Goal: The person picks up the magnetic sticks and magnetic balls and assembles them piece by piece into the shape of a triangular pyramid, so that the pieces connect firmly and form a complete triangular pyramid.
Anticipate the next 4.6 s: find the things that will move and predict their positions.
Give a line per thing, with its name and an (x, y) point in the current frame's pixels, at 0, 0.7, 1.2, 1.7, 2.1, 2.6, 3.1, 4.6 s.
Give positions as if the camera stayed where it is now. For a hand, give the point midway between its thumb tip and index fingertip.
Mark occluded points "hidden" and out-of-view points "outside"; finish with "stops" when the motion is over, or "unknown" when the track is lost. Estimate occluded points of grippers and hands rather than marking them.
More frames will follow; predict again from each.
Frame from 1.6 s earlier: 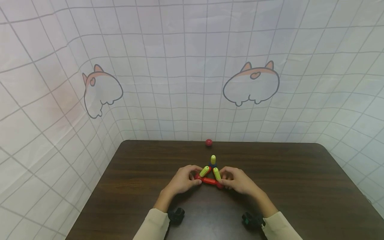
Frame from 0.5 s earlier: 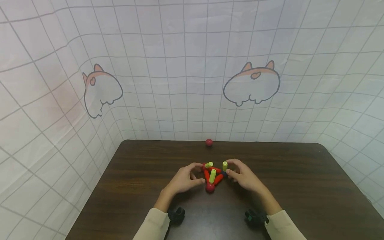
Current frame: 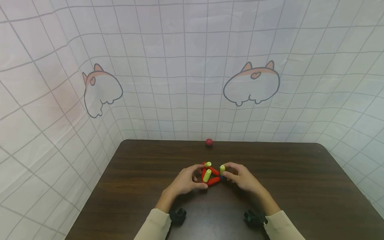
left hand: (206, 174) (204, 173) (204, 173) (202, 175) (201, 177) stops
right hand: (220, 169) (217, 170) (217, 171) (218, 172) (221, 172) (227, 168) (221, 155) (209, 146)

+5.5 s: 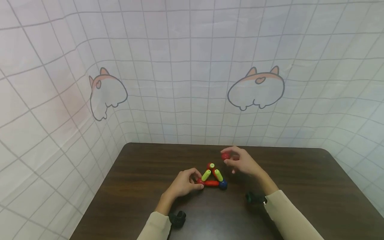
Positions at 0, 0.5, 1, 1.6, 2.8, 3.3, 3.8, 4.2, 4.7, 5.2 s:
red magnetic ball: (226, 156) (222, 159) (214, 162) stops
right hand: (221, 156) (217, 158) (209, 162) (209, 164) (212, 165) (211, 166) (211, 166) (215, 170) (222, 179) (221, 177)

